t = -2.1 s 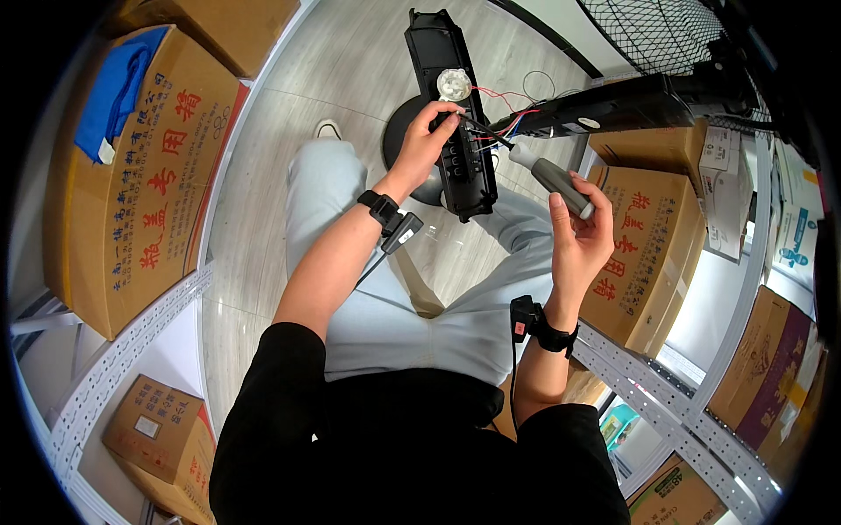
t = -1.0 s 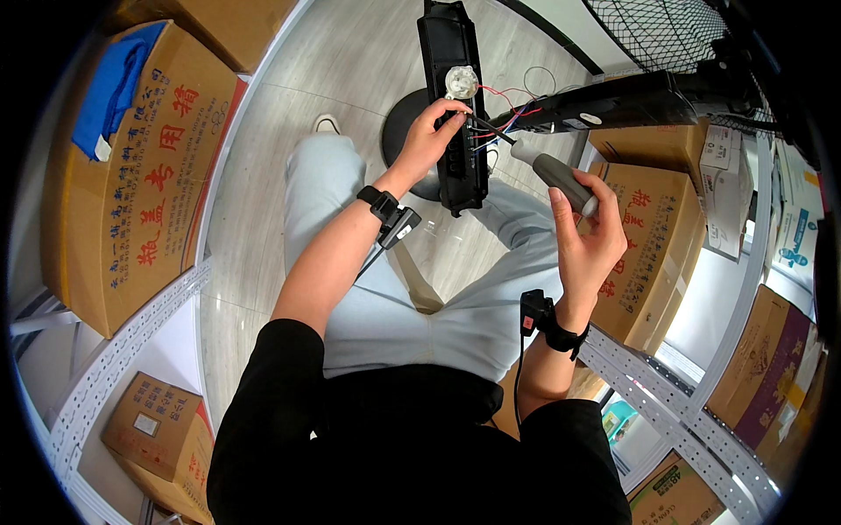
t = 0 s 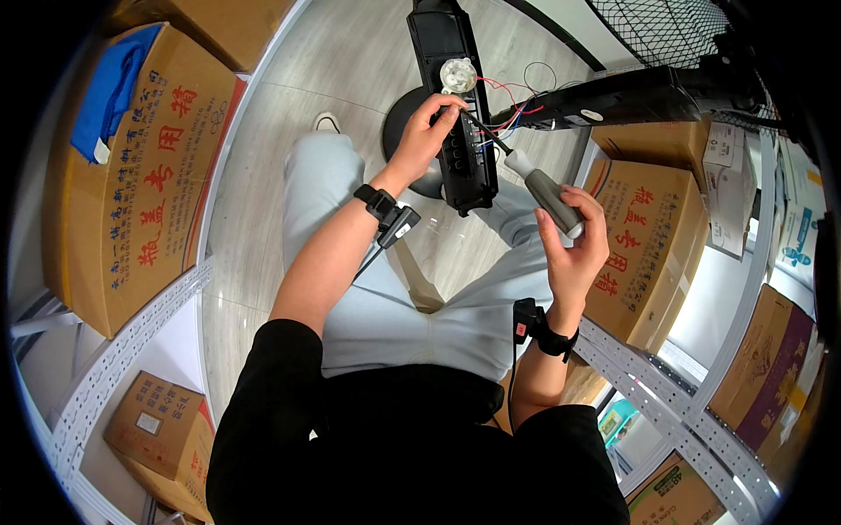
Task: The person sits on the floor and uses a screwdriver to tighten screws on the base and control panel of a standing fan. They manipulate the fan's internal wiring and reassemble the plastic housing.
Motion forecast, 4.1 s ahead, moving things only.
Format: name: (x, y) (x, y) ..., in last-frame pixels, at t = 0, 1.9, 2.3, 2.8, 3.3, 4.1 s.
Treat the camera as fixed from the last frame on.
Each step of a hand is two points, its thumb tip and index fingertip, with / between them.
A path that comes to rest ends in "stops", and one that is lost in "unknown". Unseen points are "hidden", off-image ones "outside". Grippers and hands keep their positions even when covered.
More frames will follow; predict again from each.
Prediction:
gray-handled screwdriver: (527, 172) (526, 204) (523, 202) (525, 197) stops
left hand: (458, 110)/(465, 108) (463, 121)/(453, 78) (463, 120)/(454, 79) unknown

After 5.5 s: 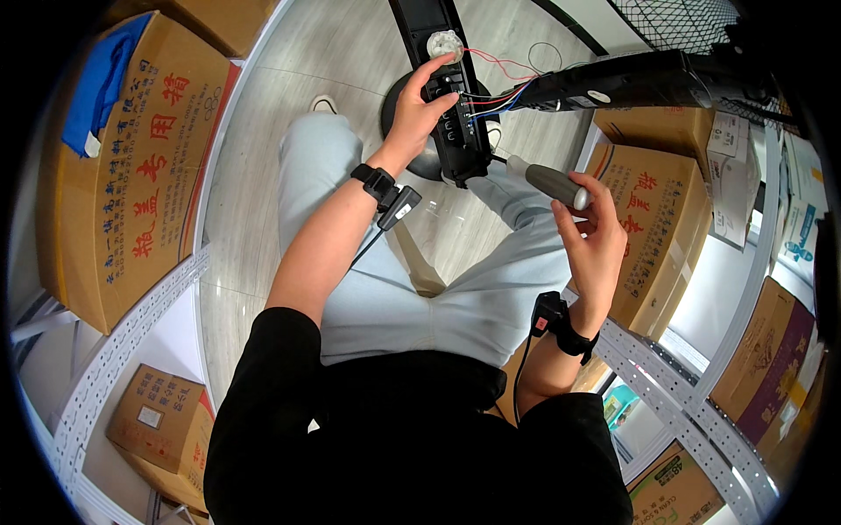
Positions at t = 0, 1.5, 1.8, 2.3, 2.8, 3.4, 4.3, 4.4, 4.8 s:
gray-handled screwdriver: (530, 172) (532, 171) (531, 172) (529, 173) (533, 171) (528, 172) (533, 171) (538, 169) (608, 167)
left hand: (459, 97)/(452, 58) (459, 98)/(456, 59) (461, 98)/(457, 60) (460, 98)/(457, 60) (460, 97)/(456, 60) (460, 99)/(460, 62) (460, 98)/(455, 55) (460, 98)/(450, 50) (444, 87)/(420, 50)
right hand: (551, 197)/(576, 180) (557, 190)/(577, 187) (560, 191)/(581, 195) (555, 195)/(572, 181) (558, 194)/(578, 176) (556, 194)/(574, 175) (561, 193)/(583, 174) (566, 194)/(591, 175) (647, 222)/(649, 208)

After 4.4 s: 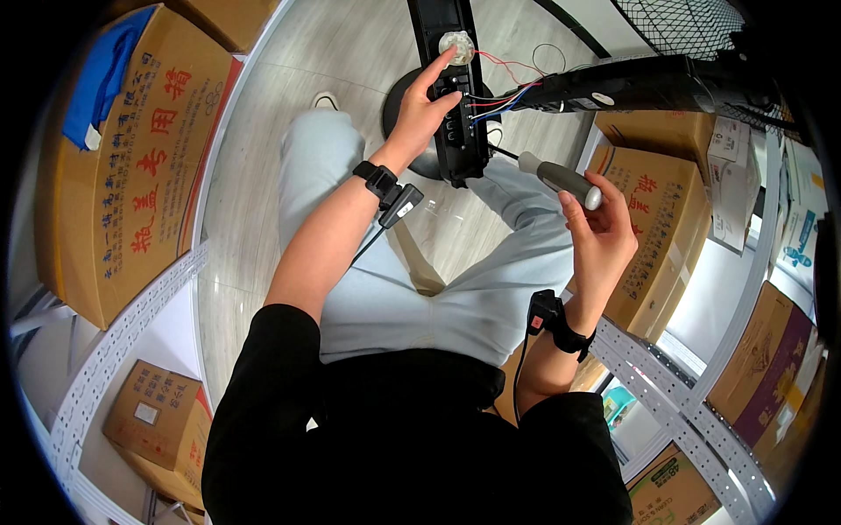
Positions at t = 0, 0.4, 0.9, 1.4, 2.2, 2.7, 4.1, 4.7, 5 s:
gray-handled screwdriver: (539, 168) (608, 167) (638, 177) (572, 189) (472, 159) (514, 155) stops
black fan control panel: (452, 80) (449, 79) (453, 82) (447, 79) (452, 62) (483, 66) (500, 78) stops
left hand: (461, 96)/(452, 49) (445, 86)/(422, 48) (432, 69)/(445, 56) (413, 57)/(454, 55) (432, 52)/(452, 61) (472, 71)/(472, 55) (497, 113)/(474, 56) stops
right hand: (566, 193)/(591, 175) (646, 222)/(648, 208) (638, 232)/(620, 198) (524, 180)/(529, 166) (456, 168)/(473, 145) (490, 161)/(498, 137) (500, 163)/(497, 151) stops

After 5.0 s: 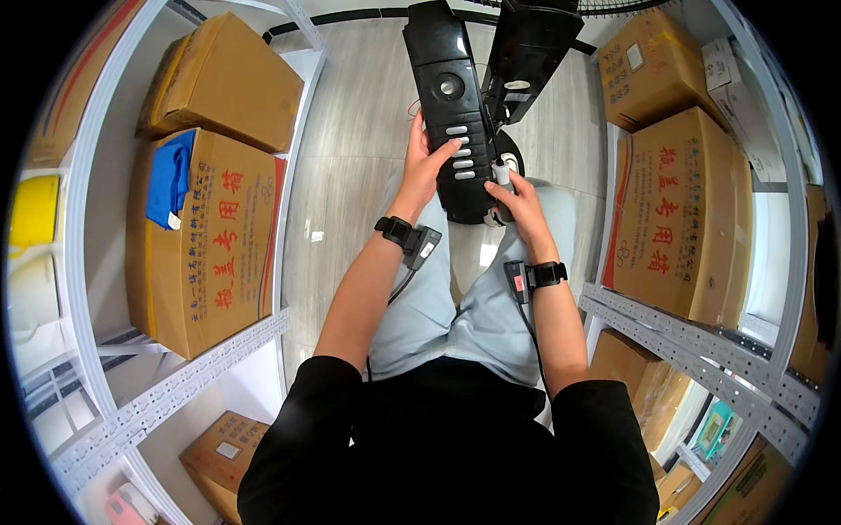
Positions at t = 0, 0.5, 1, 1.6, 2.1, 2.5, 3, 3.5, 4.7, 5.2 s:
left hand: (461, 144)/(431, 104) (463, 153)/(432, 103) (462, 154)/(432, 104) (468, 164)/(434, 101) (466, 164)/(434, 101) (467, 164)/(435, 101) (449, 135)/(432, 105) (450, 137)/(433, 105) (450, 139)/(421, 113) (456, 141)/(425, 110)

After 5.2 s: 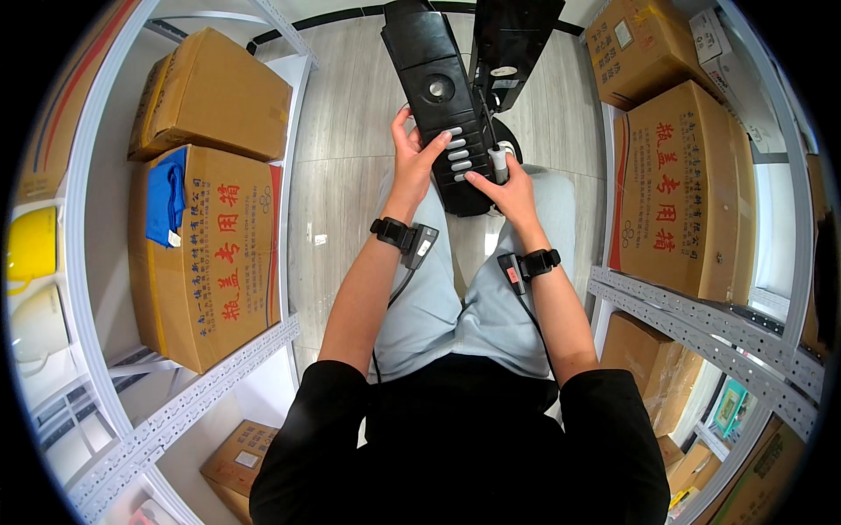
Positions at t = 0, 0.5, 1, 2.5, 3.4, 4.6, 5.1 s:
gray-handled screwdriver: (498, 160) (499, 160) (498, 158) (441, 182) stops
left hand: (446, 134)/(411, 106) (447, 133)/(425, 110) (435, 128)/(429, 113) (417, 123)/(437, 116) (433, 126)/(438, 136) (435, 131)/(445, 115) (433, 131)/(439, 114)
right hand: (469, 175)/(488, 162) (470, 174)/(489, 160) (478, 168)/(493, 165) (452, 102)/(455, 95) (460, 91)/(473, 100) (458, 95)/(461, 107) (454, 98)/(458, 104)

